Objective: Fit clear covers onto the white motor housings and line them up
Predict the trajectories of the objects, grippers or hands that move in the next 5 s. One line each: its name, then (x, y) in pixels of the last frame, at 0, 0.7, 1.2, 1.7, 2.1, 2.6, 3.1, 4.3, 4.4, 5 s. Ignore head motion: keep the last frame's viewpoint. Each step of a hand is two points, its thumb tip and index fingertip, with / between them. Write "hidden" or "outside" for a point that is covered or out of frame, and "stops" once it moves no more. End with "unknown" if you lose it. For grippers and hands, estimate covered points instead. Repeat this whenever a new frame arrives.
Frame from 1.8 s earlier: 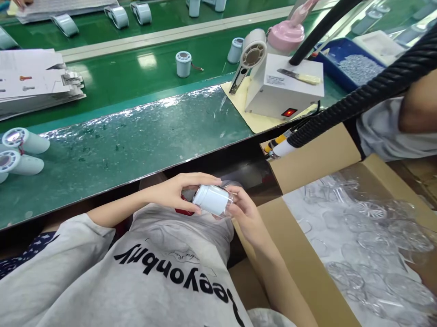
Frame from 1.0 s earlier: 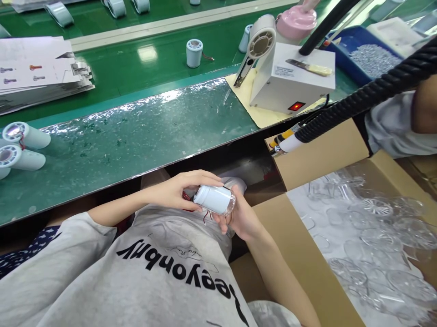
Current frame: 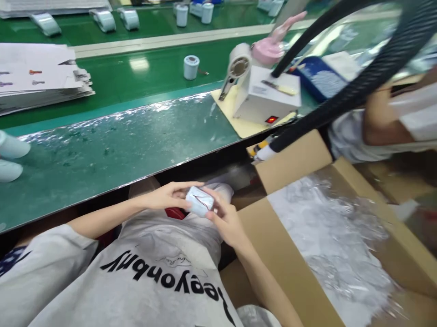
white motor housing: (199, 201) (143, 69) (153, 75) stops
clear plastic cover: (202, 203) (144, 71) (152, 78) stops
white motor housing: (8, 170) outside outside outside (153, 199) (175, 191) (178, 191) (182, 199) (182, 199) (184, 202)
clear plastic cover: hidden hidden hidden hidden (188, 178) (192, 193) (193, 192) (198, 199) (199, 200) (198, 203)
left hand: (193, 210)/(205, 188) (161, 92)/(144, 69) outside (60, 167)/(68, 174) (174, 188)/(172, 198) (183, 205)/(188, 181) (181, 206)/(188, 178) (178, 216)/(193, 186) (177, 215)/(193, 185) (177, 216)/(193, 190)
right hand: (200, 211)/(196, 191) (287, 181)/(300, 177) unknown

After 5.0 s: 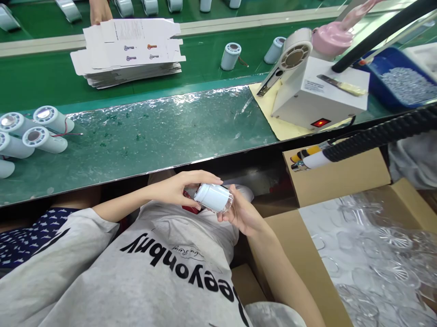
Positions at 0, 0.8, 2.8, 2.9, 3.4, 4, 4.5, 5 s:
white motor housing: (213, 197) (215, 200) (196, 69) stops
clear plastic cover: (224, 201) (220, 202) (196, 73) stops
white motor housing: (45, 139) (45, 139) outside outside (52, 166) (195, 187) (208, 188) (209, 190)
clear plastic cover: hidden hidden hidden hidden (175, 246) (221, 179) (220, 192) (220, 194)
left hand: (203, 210)/(223, 187) (202, 215)/(224, 184) (65, 127)/(36, 124) (72, 147)/(48, 136) (98, 144)/(107, 157) (207, 180)/(206, 183) (207, 206)/(219, 182) (206, 209)/(217, 176)
right hand: (227, 181)/(210, 198) (220, 214)/(218, 192) unknown

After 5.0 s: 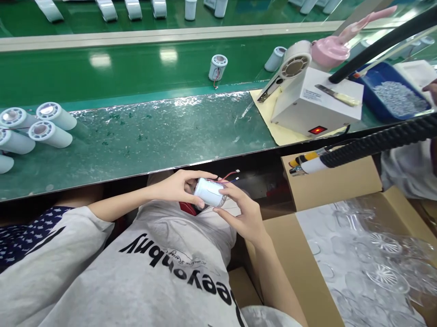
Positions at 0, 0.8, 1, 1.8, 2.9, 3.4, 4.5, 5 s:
white motor housing: (209, 192) (209, 197) (210, 198) (212, 199) (213, 199) (215, 203) (177, 53) (202, 68)
clear plastic cover: (221, 196) (222, 202) (224, 202) (224, 204) (223, 202) (219, 204) (177, 58) (201, 70)
white motor housing: (50, 134) (50, 134) (50, 134) (50, 134) (50, 134) (50, 134) (14, 132) outside
left hand: (207, 210)/(217, 178) (204, 215)/(224, 185) (203, 216)/(224, 186) (204, 218)/(225, 190) (207, 214)/(221, 185) (203, 219)/(223, 187) (184, 77)/(175, 59) (69, 125)/(45, 122)
right hand: (214, 206)/(216, 192) (216, 212)/(220, 194) (216, 213)/(222, 192) (226, 204)/(223, 193) (230, 195)/(217, 196) (221, 216)/(218, 195) unknown

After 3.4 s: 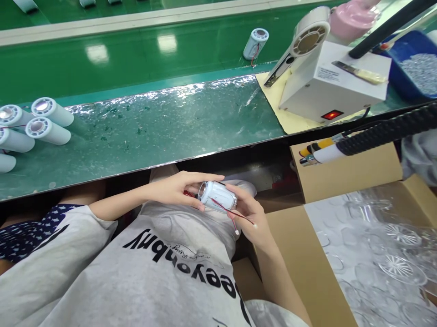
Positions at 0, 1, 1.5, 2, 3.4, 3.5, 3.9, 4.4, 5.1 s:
white motor housing: (218, 196) (171, 30) (199, 43) stops
clear plastic cover: (223, 198) (171, 36) (198, 47) stops
white motor housing: (48, 131) (7, 131) outside (111, 152) (210, 183) (211, 185) (212, 188) (214, 191) (214, 192)
clear plastic cover: hidden hidden hidden (258, 193) (225, 189) (225, 189) (229, 191) (227, 195) (225, 197)
left hand: (206, 213)/(226, 179) (182, 63)/(171, 42) (65, 122)/(40, 119) (117, 132)/(134, 146) (207, 200)/(223, 169) (206, 204)/(225, 172) (206, 206)/(228, 176) (205, 207)/(227, 180) (204, 210)/(227, 176)

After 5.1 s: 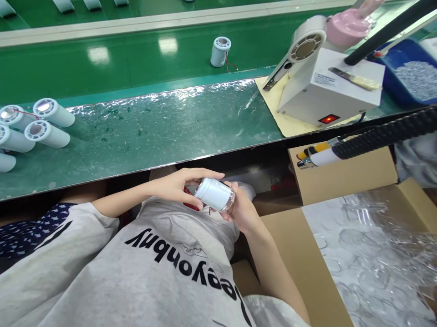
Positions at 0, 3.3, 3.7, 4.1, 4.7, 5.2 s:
white motor housing: (214, 193) (184, 56) stops
clear plastic cover: (225, 199) (183, 59) stops
white motor housing: (54, 113) (107, 151) (186, 183) (199, 182) (206, 187) (220, 184)
clear plastic cover: hidden hidden (214, 171) (227, 183) (219, 192) (231, 188)
left hand: (204, 211)/(226, 178) (93, 131)/(115, 145) (197, 179)/(200, 179) (207, 179)/(211, 177) (209, 205)/(218, 179) (219, 198)/(229, 176)

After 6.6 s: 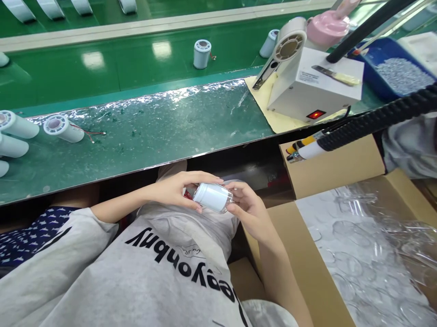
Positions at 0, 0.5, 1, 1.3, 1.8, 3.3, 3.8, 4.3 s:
white motor housing: (212, 197) (210, 197) (213, 198) (214, 199) (216, 194) (147, 60) stops
clear plastic cover: (225, 201) (223, 201) (224, 203) (226, 203) (225, 199) (147, 64) stops
white motor housing: (63, 128) (63, 128) (63, 128) (63, 128) (63, 128) (63, 128) (78, 146) hidden
left hand: (205, 214)/(225, 184) (202, 214)/(225, 184) (203, 215)/(226, 186) (207, 213)/(227, 189) (208, 210)/(224, 178) (117, 83)/(103, 74) (91, 151)/(76, 143) unknown
right hand: (225, 203)/(223, 189) (229, 189)/(220, 190) (229, 182)/(210, 197) (227, 181)/(210, 208) (218, 209)/(221, 191) unknown

